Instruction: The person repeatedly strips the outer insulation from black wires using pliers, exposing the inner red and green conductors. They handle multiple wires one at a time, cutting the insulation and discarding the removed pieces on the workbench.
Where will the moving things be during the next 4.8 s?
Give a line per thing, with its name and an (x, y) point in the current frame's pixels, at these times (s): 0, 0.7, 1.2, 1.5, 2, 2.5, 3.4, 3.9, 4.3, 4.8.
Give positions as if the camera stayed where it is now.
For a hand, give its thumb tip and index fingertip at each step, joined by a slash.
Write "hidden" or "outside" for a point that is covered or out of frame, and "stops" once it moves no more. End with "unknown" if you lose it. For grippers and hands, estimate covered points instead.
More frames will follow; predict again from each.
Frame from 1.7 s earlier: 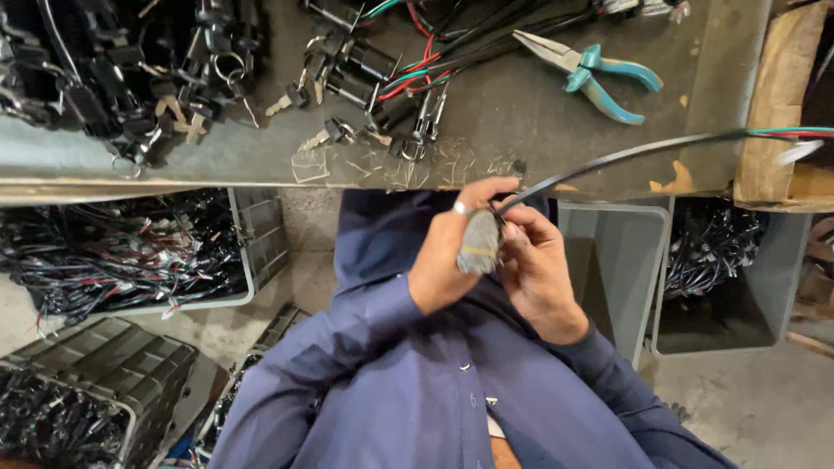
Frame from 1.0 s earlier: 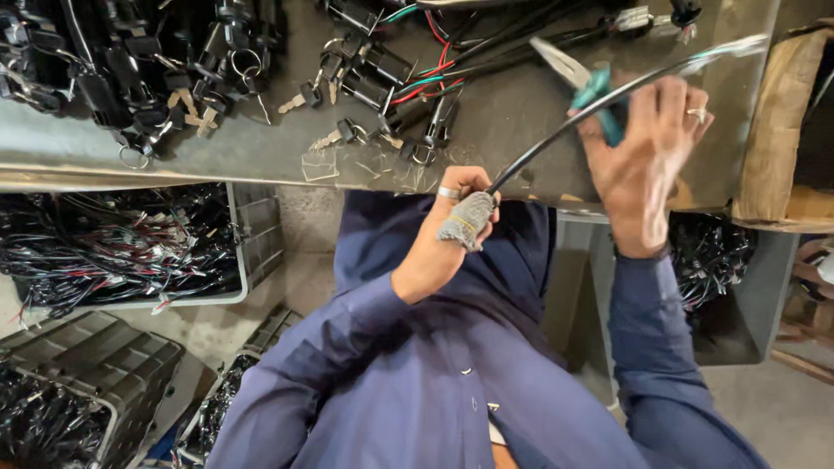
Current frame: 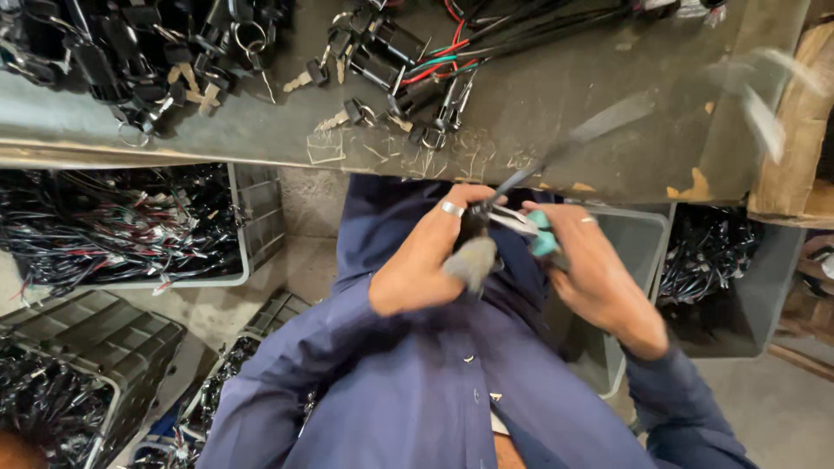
teal-handled needle-nose pliers: (538, 234) (519, 222) (514, 235) (505, 237) (516, 247) (516, 231) (610, 45) stops
black ignition switch with cable: (502, 190) (488, 180) (492, 172) (489, 173) (521, 222) (476, 161) hidden hidden hidden hidden
black ignition switch with cable: (377, 72) (377, 72) (377, 72) (377, 72) (377, 72) (377, 72) (448, 21) (603, 218) (558, 216) (536, 188)
left hand: (486, 243)/(500, 197) (473, 226)/(470, 203) (455, 210)/(456, 187) (450, 217)/(453, 186) (499, 276)/(519, 232) (454, 214)/(443, 175) (441, 68)/(449, 33) (537, 269)/(551, 233) (510, 256)/(524, 233) (508, 223)/(517, 180)
right hand: (553, 261)/(532, 207) (536, 242)/(526, 206) (508, 245)/(519, 232) (499, 260)/(502, 229) (483, 256)/(486, 227) (512, 252)/(517, 228) (577, 139)/(534, 95) (802, 190)/(727, 199) (713, 127)/(663, 127) (587, 199)/(584, 179)

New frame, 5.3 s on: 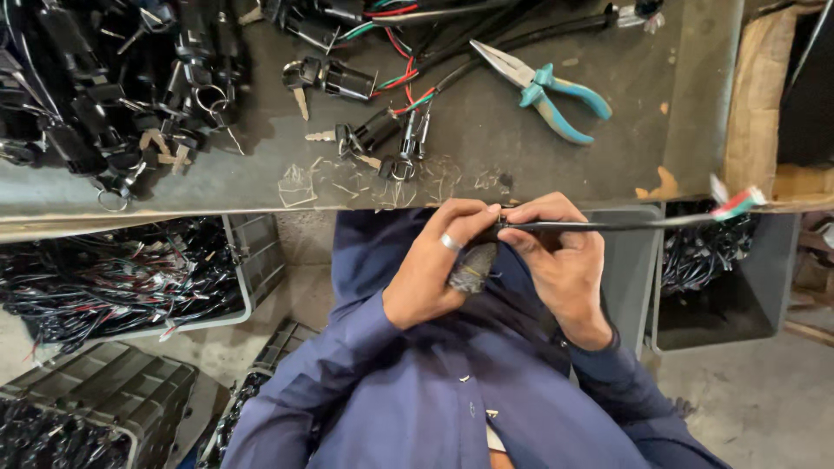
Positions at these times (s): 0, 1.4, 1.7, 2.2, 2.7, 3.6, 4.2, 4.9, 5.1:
teal-handled needle-nose pliers: (536, 86) (536, 86) (562, 107) (507, 256) (504, 241) (491, 246) (477, 266) (504, 252) (546, 148)
black ignition switch with cable: (519, 227) (501, 246) (487, 190) (503, 241) (461, 204) (462, 202) (461, 205) (417, 197) hidden
left hand: (482, 265)/(498, 209) (496, 254)/(491, 221) (472, 226)/(465, 202) (484, 266)/(490, 216) (455, 259)/(458, 207) (439, 247)/(433, 218) (428, 248)/(426, 217) (407, 273)/(396, 213) (234, 118)/(122, 17)
right hand: (506, 235)/(517, 223) (483, 271)/(490, 242) (566, 125)/(600, 95) (521, 278)/(499, 240) (538, 267)/(508, 219) (503, 257)/(498, 235) (470, 288)/(473, 251) (512, 269)/(498, 237) (547, 187)/(564, 146)

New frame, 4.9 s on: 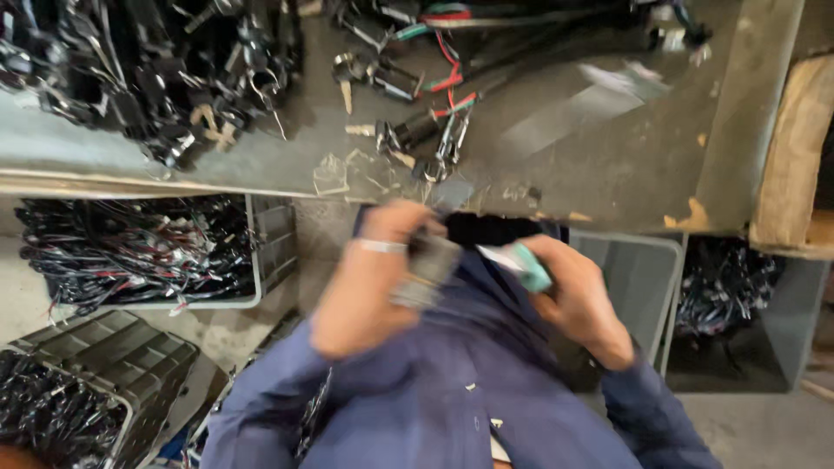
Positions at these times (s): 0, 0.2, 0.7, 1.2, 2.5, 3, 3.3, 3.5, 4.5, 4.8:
teal-handled needle-nose pliers: (525, 264) (578, 165) (595, 122) (600, 105) (603, 105) (578, 154) (611, 104) stops
black ignition switch with cable: (414, 129) (414, 129) (394, 62) (491, 229) hidden hidden hidden hidden hidden hidden
black ignition switch with cable: (396, 79) (396, 79) (396, 79) (396, 79) hidden (407, 39) (545, 248) (539, 252) (560, 256) (581, 259)
left hand: (429, 273)/(426, 212) (282, 105)/outside (402, 122)/(408, 46) (468, 255)/(472, 211) (441, 79)/(453, 18) (409, 88)/(423, 58) (526, 272)/(527, 252) (522, 278)/(524, 254) (543, 289)/(559, 246) (549, 281)/(574, 253)
right hand: (529, 283)/(519, 250) (574, 205)/(596, 165) (582, 185)/(593, 150) (572, 197)/(555, 173) (597, 160)/(615, 136) (585, 181)/(594, 146) (797, 67)/(752, 64) (810, 122)/(756, 131) outside (787, 205)/(720, 199)

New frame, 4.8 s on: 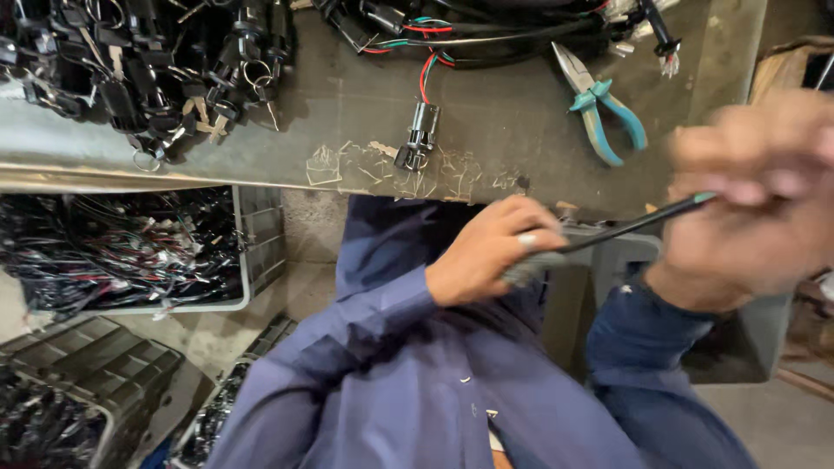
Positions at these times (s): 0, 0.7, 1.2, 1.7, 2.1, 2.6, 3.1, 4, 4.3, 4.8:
teal-handled needle-nose pliers: (592, 98) (592, 98) (592, 98) (592, 98) (592, 98) (592, 98) (592, 98) (592, 98) (592, 98) (555, 247)
black ignition switch with cable: (573, 246) (528, 226) (533, 223) (521, 212) (522, 236) (522, 224) (520, 224) (519, 209) (517, 214) (475, 171)
left hand: (542, 272)/(566, 244) (505, 244)/(510, 235) (507, 243)/(514, 236) (495, 239)/(501, 227) (481, 265)/(498, 217) (484, 253)/(498, 207) (477, 263)/(505, 210) (506, 232)/(511, 203) (496, 210)/(496, 184) (457, 192)/(461, 178)
right hand: (761, 183)/(701, 181) (810, 192)/(751, 135) (778, 154)/(706, 135) (524, 229)/(522, 212) (507, 250)/(513, 237) (511, 231)/(511, 219) (504, 232)/(525, 184) (509, 237)/(505, 220) (501, 236)/(507, 209) (529, 267)/(539, 232)

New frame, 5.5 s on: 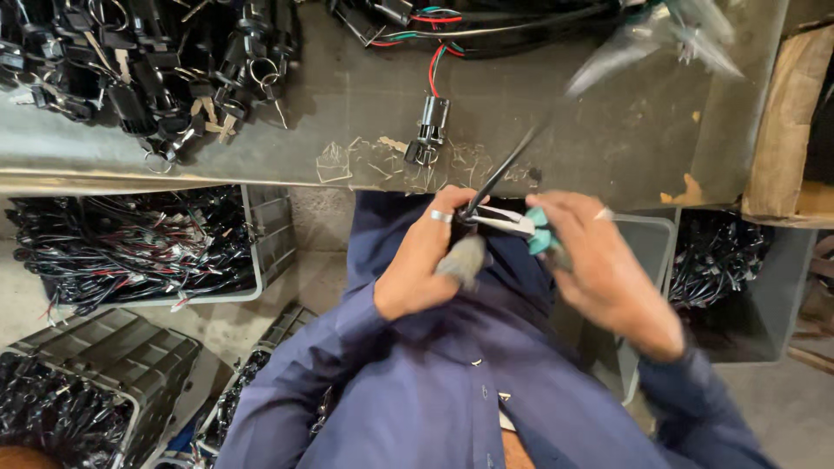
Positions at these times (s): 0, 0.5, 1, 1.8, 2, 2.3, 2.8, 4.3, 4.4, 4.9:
teal-handled needle-nose pliers: (536, 231) (510, 234) (500, 250) (501, 250) (506, 261) (499, 235) (558, 141) (570, 82) stops
black ignition switch with cable: (486, 190) (474, 192) (474, 192) (489, 205) (496, 236) (478, 205) hidden hidden hidden hidden
black ignition switch with cable: (358, 25) hidden hidden hidden hidden hidden (402, 37) (537, 202) (538, 198) (516, 201)
left hand: (472, 246)/(480, 197) (468, 234)/(467, 219) (448, 229)/(446, 210) (474, 254)/(480, 223) (476, 285)/(504, 248) (461, 261)/(463, 201) (331, 92)/(340, 39) (504, 240)/(508, 217) (502, 236)/(507, 212) (483, 226)/(488, 183)
right hand: (539, 258)/(530, 204) (528, 256)/(517, 221) (503, 265)/(507, 249) (488, 260)/(487, 238) (483, 260)/(483, 242) (492, 250)/(488, 229) (555, 178)/(577, 126) (622, 171)/(560, 181) (567, 205)/(527, 191) (514, 210)/(524, 195)

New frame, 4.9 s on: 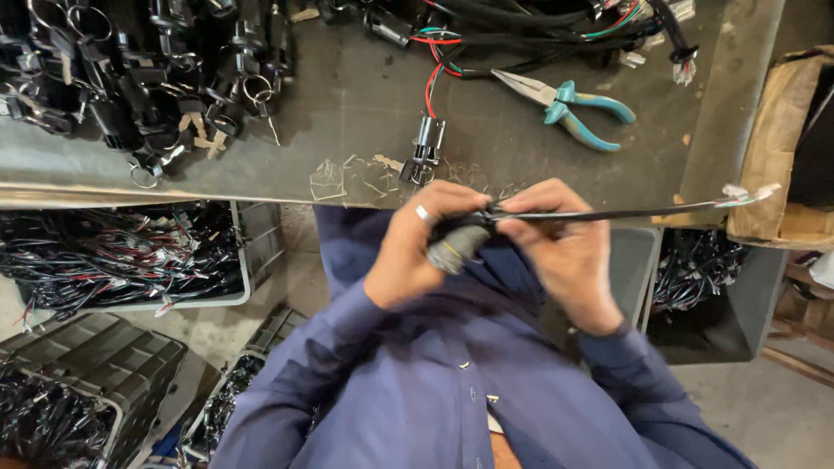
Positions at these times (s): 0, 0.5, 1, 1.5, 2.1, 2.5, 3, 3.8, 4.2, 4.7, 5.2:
teal-handled needle-nose pliers: (560, 102) (560, 102) (560, 102) (560, 102) (575, 114) (541, 249) (540, 237) (503, 257) (485, 252) (497, 269) (489, 253)
black ignition switch with cable: (508, 216) (527, 233) (502, 192) (526, 224) (507, 177) (526, 215) (491, 206) (470, 208) (452, 203) (492, 247) (463, 213)
left hand: (476, 240)/(481, 198) (488, 259)/(509, 214) (477, 212)/(478, 173) (516, 247)/(520, 208) (488, 207)/(482, 185) (487, 207)/(507, 198) (485, 248)/(490, 202) (451, 263)/(445, 234) (431, 254)/(428, 224) (467, 299)/(481, 253) (439, 269)/(433, 201)
right hand: (506, 224)/(515, 209) (508, 229)/(518, 222) (506, 248)/(500, 208) (519, 250)/(516, 234) (572, 147)/(608, 124) (547, 281)/(537, 232) (556, 265)/(535, 220) (515, 277)/(499, 249) (486, 279)/(486, 247) (482, 274)/(472, 252) (488, 273)/(488, 246)

